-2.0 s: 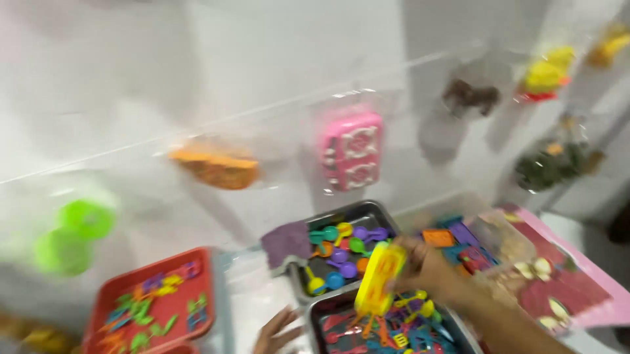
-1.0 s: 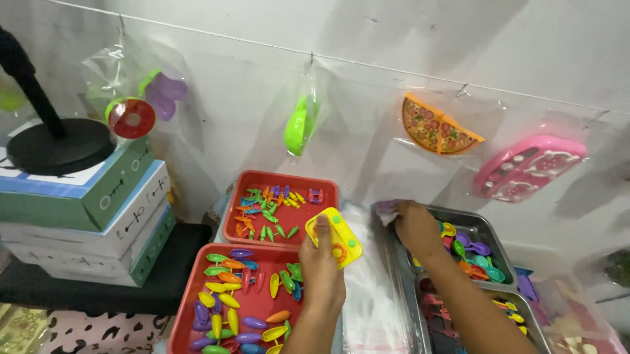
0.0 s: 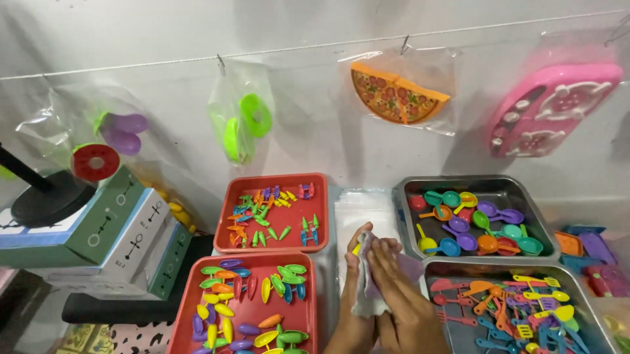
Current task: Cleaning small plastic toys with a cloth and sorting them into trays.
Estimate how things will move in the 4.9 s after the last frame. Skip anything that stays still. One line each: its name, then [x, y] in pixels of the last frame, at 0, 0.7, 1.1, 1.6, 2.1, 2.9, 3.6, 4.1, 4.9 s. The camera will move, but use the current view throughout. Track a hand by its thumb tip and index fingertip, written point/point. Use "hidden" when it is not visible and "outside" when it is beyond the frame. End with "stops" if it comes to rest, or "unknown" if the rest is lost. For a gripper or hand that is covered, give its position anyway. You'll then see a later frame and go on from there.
yellow toy stove: [357, 250] [360, 255] [350, 256] [333, 265] [341, 267] [367, 263] [353, 257] [347, 261] [364, 256]
purple and grey cloth: [382, 275] [378, 273] [362, 294] [362, 302] [370, 291] [378, 283] [374, 278] [386, 271] [381, 304]
left hand: [346, 253]/[371, 225] [343, 258]/[375, 230] [331, 259]/[360, 232] [294, 263]/[325, 225] [304, 269]/[341, 231] [350, 260]/[385, 237] [346, 254]/[367, 235] [322, 249]/[356, 229] [346, 275]/[371, 233]
right hand: [383, 314]/[369, 259] [396, 309]/[377, 260] [380, 323]/[361, 287] [376, 335]/[358, 306] [385, 329]/[365, 286] [388, 318]/[371, 273] [391, 314]/[367, 275] [385, 323]/[360, 276] [385, 329]/[366, 278]

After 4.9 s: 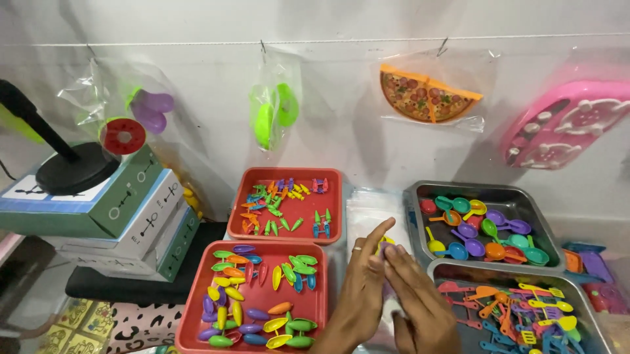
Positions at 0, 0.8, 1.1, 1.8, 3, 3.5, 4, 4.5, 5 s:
yellow toy stove: [386, 242] [356, 253] [371, 263] [390, 231] [354, 247] [357, 239] [395, 242] [399, 286] [399, 282]
purple and grey cloth: [389, 295] [430, 260] [434, 252] [404, 265] [377, 291] [375, 285] [383, 289] [417, 272] [424, 267]
left hand: [371, 256]/[391, 221] [342, 227]/[361, 215] [372, 243]/[380, 219] [376, 253]/[388, 220] [326, 234]/[348, 202] [334, 234]/[359, 206] [385, 258]/[393, 225] [385, 255]/[402, 228] [386, 257]/[401, 242]
right hand: [398, 315]/[384, 264] [459, 239]/[435, 236] [430, 273]/[438, 253] [402, 309]/[394, 263] [378, 334]/[367, 300] [375, 310]/[375, 263] [386, 299]/[392, 254] [414, 281]/[414, 254] [414, 275]/[415, 251]

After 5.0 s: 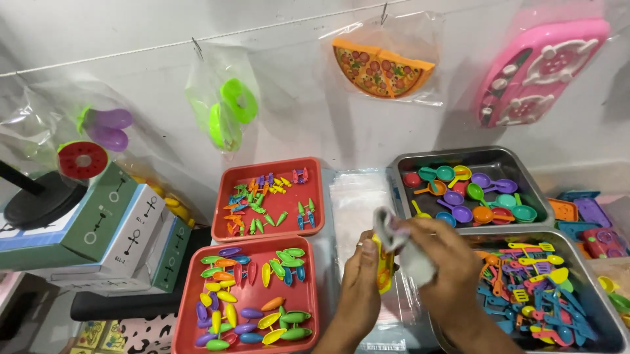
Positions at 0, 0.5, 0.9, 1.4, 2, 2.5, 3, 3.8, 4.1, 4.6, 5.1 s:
yellow toy stove: [383, 265] [365, 263] [340, 238] [371, 237] [353, 243] [340, 247] [333, 255] [354, 278] [363, 287] [367, 245] [359, 238]
purple and grey cloth: [404, 248] [406, 253] [354, 272] [380, 272] [381, 267] [364, 280] [370, 285] [385, 284] [384, 273] [375, 289] [373, 275]
left hand: [365, 242]/[383, 223] [372, 249]/[381, 231] [322, 222]/[347, 209] [345, 266]/[384, 228] [345, 263]/[377, 219] [322, 237]/[346, 207] [292, 222]/[333, 195] [370, 258]/[376, 220] [347, 240]/[369, 214] [342, 243]/[376, 214] [333, 245]/[362, 206]
right hand: [395, 256]/[392, 233] [402, 263]/[389, 237] [355, 305]/[352, 268] [381, 279]/[373, 249] [381, 280]/[374, 254] [357, 311]/[346, 294] [369, 299]/[362, 278] [377, 289]/[375, 255] [376, 287]/[375, 255] [371, 288]/[369, 264] [369, 282]/[364, 262]

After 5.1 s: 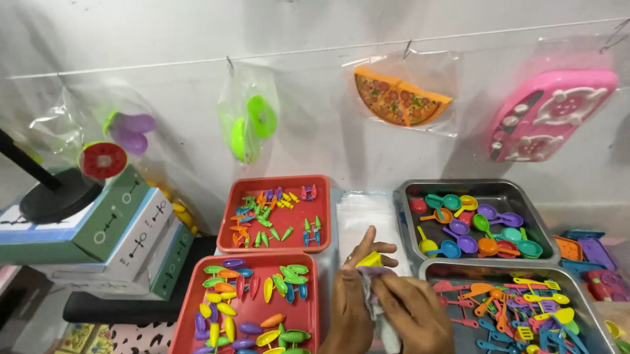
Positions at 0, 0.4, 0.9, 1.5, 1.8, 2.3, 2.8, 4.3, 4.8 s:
yellow toy stove: [370, 262] [358, 272] [369, 272] [371, 265] [376, 269] [368, 275] [348, 267] [361, 271] [372, 267]
purple and grey cloth: [379, 300] [378, 303] [388, 305] [381, 312] [384, 315] [388, 302] [371, 324] [386, 328] [388, 311]
left hand: [346, 266]/[375, 229] [323, 265]/[363, 230] [347, 268]/[384, 238] [343, 257]/[383, 239] [355, 259]/[390, 244] [349, 252]/[377, 235] [322, 250]/[355, 229] [338, 254]/[377, 237] [354, 258]/[390, 245]
right hand: [375, 307]/[371, 286] [379, 309]/[374, 295] [381, 310]/[379, 282] [366, 321]/[374, 291] [375, 319]/[375, 287] [383, 313]/[375, 281] [364, 327]/[358, 304] [373, 328]/[373, 295] [382, 310]/[381, 288]

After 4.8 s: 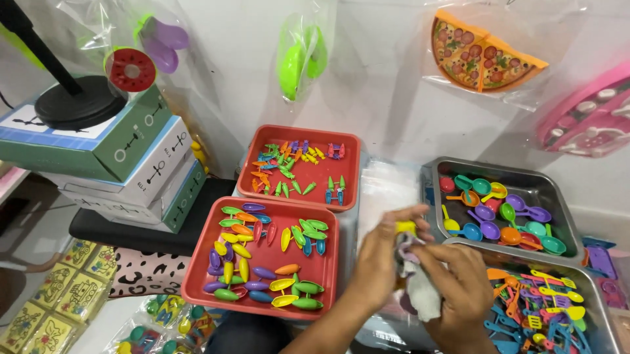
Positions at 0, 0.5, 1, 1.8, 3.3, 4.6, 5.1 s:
yellow toy stove: [406, 230] [390, 245] [412, 224] [410, 215] [407, 239] [412, 221] [413, 225]
purple and grey cloth: [415, 275] [455, 241] [435, 263] [423, 258] [445, 262] [419, 269] [418, 270]
left hand: [389, 218]/[426, 211] [394, 214]/[400, 203] [413, 231]/[412, 196] [389, 217]/[416, 197] [394, 220]/[417, 201] [394, 221]/[424, 202] [399, 225]/[423, 207]
right hand: [408, 273]/[411, 252] [469, 236]/[470, 214] [415, 264]/[415, 251] [404, 271]/[404, 247] [441, 267]/[434, 233] [407, 276]/[411, 252] [403, 282]/[409, 248]

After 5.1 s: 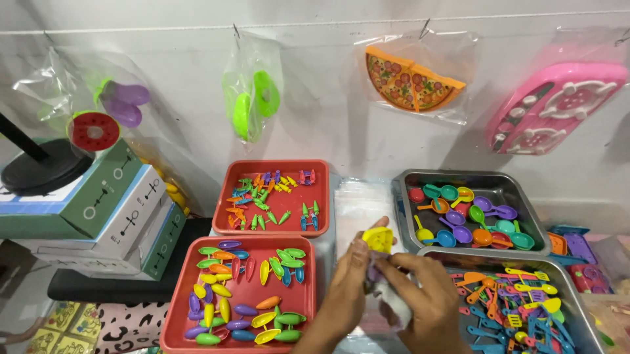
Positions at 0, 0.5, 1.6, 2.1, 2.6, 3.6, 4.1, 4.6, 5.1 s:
yellow toy stove: [378, 242] [377, 248] [365, 239] [375, 260] [365, 257] [352, 250] [355, 250] [358, 247] [372, 244]
purple and grey cloth: [388, 285] [383, 305] [380, 292] [412, 277] [402, 279] [372, 304] [380, 297] [381, 311] [386, 293]
left hand: [362, 245]/[387, 224] [362, 246]/[388, 227] [348, 242]/[369, 214] [361, 242]/[385, 222] [348, 233]/[377, 218] [332, 226]/[366, 212] [339, 240]/[353, 208] [337, 236]/[356, 207] [352, 242]/[379, 219]
right hand: [375, 298]/[378, 265] [380, 294]/[373, 281] [383, 305]/[363, 274] [409, 272]/[408, 248] [395, 291]/[398, 256] [361, 313]/[364, 274] [378, 310]/[362, 277] [384, 308]/[372, 276] [372, 301]/[371, 271]

